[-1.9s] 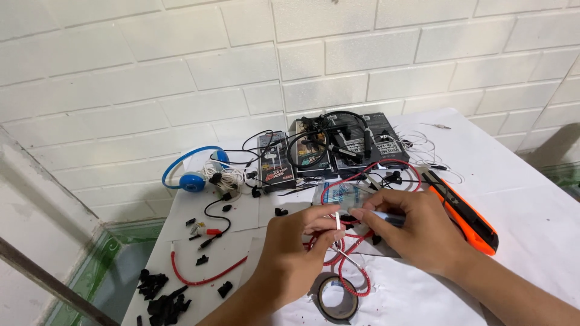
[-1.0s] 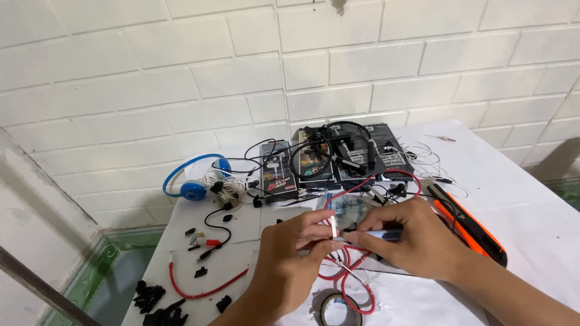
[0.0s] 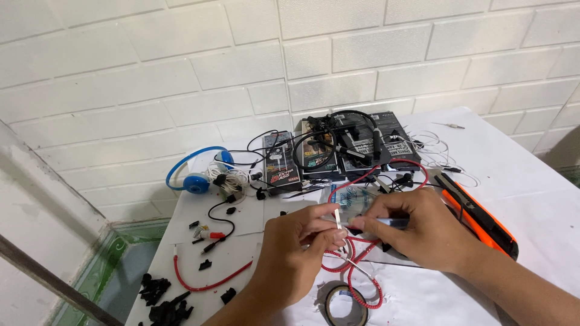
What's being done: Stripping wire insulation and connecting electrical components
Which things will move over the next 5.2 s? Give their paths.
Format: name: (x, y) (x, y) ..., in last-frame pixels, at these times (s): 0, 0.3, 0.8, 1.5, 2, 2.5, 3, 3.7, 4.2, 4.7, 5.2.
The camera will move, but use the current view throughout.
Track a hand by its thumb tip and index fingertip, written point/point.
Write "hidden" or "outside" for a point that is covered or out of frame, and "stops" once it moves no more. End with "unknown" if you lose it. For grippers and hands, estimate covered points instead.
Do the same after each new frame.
light blue craft knife: (384, 222) (384, 227) (383, 231) (376, 236) (382, 232) (382, 228) (381, 234) stops
short white piece of wire insulation: (338, 218) (338, 220) (343, 220) (344, 227) (344, 228) (346, 236) (344, 226) (346, 236) (342, 229) (340, 228) (341, 233)
left hand: (335, 235)/(339, 213) (337, 238)/(340, 214) (344, 245)/(347, 217) (347, 248)/(349, 228) (346, 248)/(348, 227) (349, 251)/(350, 232) (348, 250)/(346, 238) (350, 252)/(347, 230) (345, 242)/(347, 229) (340, 241)/(342, 221) (339, 239)/(343, 225)
right hand: (361, 226)/(366, 234) (360, 232)/(365, 239) (356, 232)/(372, 244) (353, 234)/(374, 250) (353, 234)/(371, 250) (353, 232)/(370, 247) (355, 238)/(371, 252) (352, 234)/(372, 247) (356, 237)/(363, 241) (355, 238)/(364, 245) (354, 237)/(361, 238)

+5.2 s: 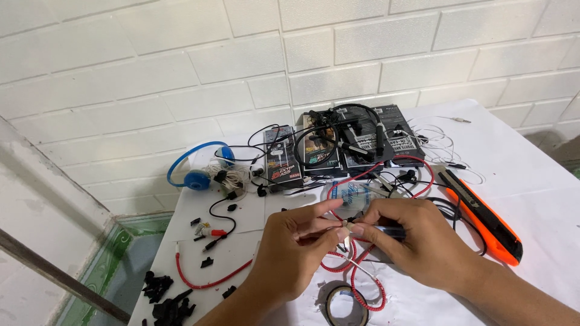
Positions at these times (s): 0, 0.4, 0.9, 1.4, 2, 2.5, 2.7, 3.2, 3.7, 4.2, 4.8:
light blue craft knife: (386, 231) (384, 231) (401, 216) (386, 226) (388, 233) (390, 229) (391, 230) (393, 228) (390, 231) (389, 233) (400, 220)
short white piece of wire insulation: (344, 231) (340, 223) (323, 218) (334, 228) (334, 225) (329, 216) (328, 218) (331, 216) (336, 221) (341, 223) (319, 210)
left hand: (342, 238)/(346, 223) (341, 236)/(336, 201) (325, 214)/(326, 209) (332, 219)/(329, 221) (331, 219)/(324, 226) (333, 228)/(327, 213) (333, 232)/(331, 218) (316, 208)/(335, 214) (325, 212)/(342, 222) (336, 223)/(341, 223) (320, 218)/(324, 198)
right hand: (357, 235)/(365, 236) (357, 234)/(366, 236) (374, 219)/(379, 223) (363, 236)/(373, 234) (363, 239)/(379, 243) (365, 233)/(379, 241) (364, 234)/(379, 241) (367, 230)/(379, 236) (364, 236)/(374, 241) (364, 237)/(373, 239) (377, 224)/(386, 225)

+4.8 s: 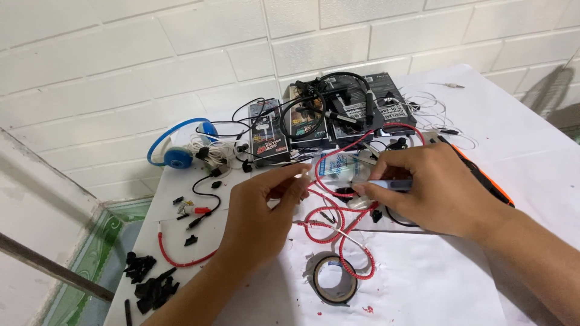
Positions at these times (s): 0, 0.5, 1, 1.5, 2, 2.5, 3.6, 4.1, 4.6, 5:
light blue craft knife: (388, 185) (372, 199) (379, 186) (374, 185) (383, 187) (387, 198) (395, 213) stops
long red braided cable: (341, 231) (341, 231) (341, 231) (341, 231) (341, 231) (335, 225) (339, 217) (337, 215) (340, 217) (340, 219)
short white piece of wire insulation: (304, 177) (323, 189) (324, 191) (323, 191) (310, 231) hidden hidden hidden hidden hidden
clear plastic lighter: (360, 203) (360, 203) (360, 203) (360, 203) (360, 203) (360, 203) (360, 203) (365, 179) (373, 180) (380, 185)
left hand: (305, 186)/(310, 165) (316, 206)/(323, 190) (318, 206)/(324, 193) (314, 205)/(317, 193) (297, 235)/(297, 248) (299, 234)/(311, 222) (317, 215)/(320, 215) (317, 214)/(322, 211) (319, 217)/(323, 215) (323, 220)/(325, 219)
right hand: (365, 190)/(375, 190) (356, 205)/(365, 207) (362, 192)/(369, 193) (355, 195)/(362, 196) (358, 194)/(363, 194) (354, 208)/(365, 219) (386, 208)/(370, 184) (379, 196)/(360, 178) (369, 185)/(367, 204) (370, 201)/(371, 204)

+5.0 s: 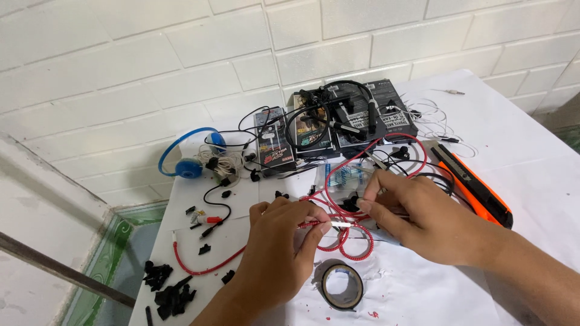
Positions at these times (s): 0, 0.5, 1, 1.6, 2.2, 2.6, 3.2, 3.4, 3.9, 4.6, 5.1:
light blue craft knife: (388, 236) (388, 236) (388, 236) (388, 236) (388, 236) (388, 236) (388, 236) (388, 236) (391, 234) (385, 232) (351, 194)
clear plastic lighter: (381, 196) (382, 199) (387, 200) (374, 200) (375, 200) (380, 200) (389, 187) (392, 183) (369, 212) (370, 225) (370, 225)
left hand: (326, 231)/(328, 231) (325, 232)/(327, 230) (326, 232)/(328, 230) (334, 234)/(335, 230) (352, 240)/(350, 236) (349, 237)/(347, 233) (347, 237)/(346, 233) (345, 236)/(345, 232) (336, 231)/(335, 225) (339, 234)/(337, 230) (341, 238)/(339, 232)
right hand: (371, 212)/(372, 214) (373, 212)/(364, 214) (372, 209)/(367, 209) (369, 215)/(365, 211) (373, 217)/(374, 208) (379, 221)/(376, 208) (379, 205)/(373, 192) (382, 192)/(406, 192) (386, 239)/(401, 234) (389, 218)/(384, 219) (371, 200)/(360, 212)

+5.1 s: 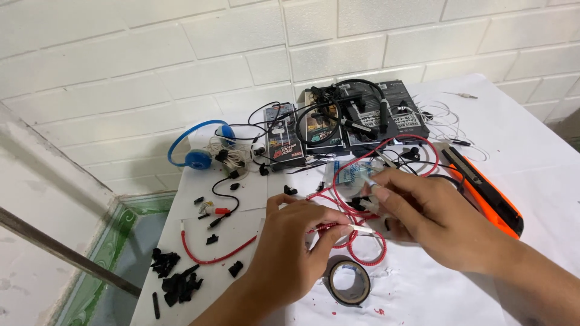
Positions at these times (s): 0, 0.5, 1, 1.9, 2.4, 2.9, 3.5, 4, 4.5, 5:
light blue craft knife: (372, 185) (357, 198) (366, 194) (384, 204) (385, 202) (375, 211) (372, 198) (360, 207) stops
long red braided cable: (353, 234) (353, 234) (351, 233) (352, 227) (356, 225) (346, 219) (351, 226) (343, 226) (348, 224) (347, 223)
left hand: (350, 234)/(349, 227) (349, 234)/(347, 230) (347, 232)/(345, 225) (337, 220)/(337, 217) (343, 225)/(348, 235) (332, 207)/(338, 217) (343, 222)/(353, 215) (336, 215)/(352, 218) (332, 213)/(347, 202) (329, 209)/(344, 200)
right hand: (381, 197)/(369, 209) (377, 212)/(355, 215) (373, 207)/(368, 216) (371, 223)/(375, 228) (371, 224)/(368, 216) (365, 222)/(364, 208) (366, 207)/(367, 202) (359, 217)/(357, 213) (361, 216)/(361, 211) (356, 215)/(356, 210)

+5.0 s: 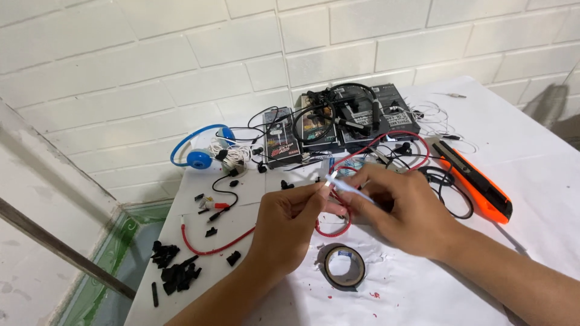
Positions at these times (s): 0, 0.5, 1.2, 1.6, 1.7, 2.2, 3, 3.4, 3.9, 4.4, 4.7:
light blue craft knife: (352, 191) (340, 192) (338, 193) (337, 189) (341, 185) (340, 186) (332, 195) (335, 193) (337, 188) (344, 191) (344, 196)
left hand: (323, 196)/(337, 188) (325, 197)/(340, 194) (314, 192)/(327, 183) (315, 192)/(327, 185) (315, 192)/(327, 185) (317, 193)/(327, 184) (315, 194)/(328, 189) (313, 190)/(328, 191) (317, 190)/(329, 191) (318, 193)/(329, 195) (316, 197)/(330, 197)
right hand: (349, 201)/(349, 197) (348, 209)/(348, 203) (351, 213)/(348, 207) (350, 210)/(350, 210) (355, 206)/(354, 206) (351, 207)/(348, 207) (345, 216)/(340, 215) (347, 214)/(340, 208) (349, 206)/(347, 205) (352, 208)/(349, 202) (351, 211)/(344, 206)

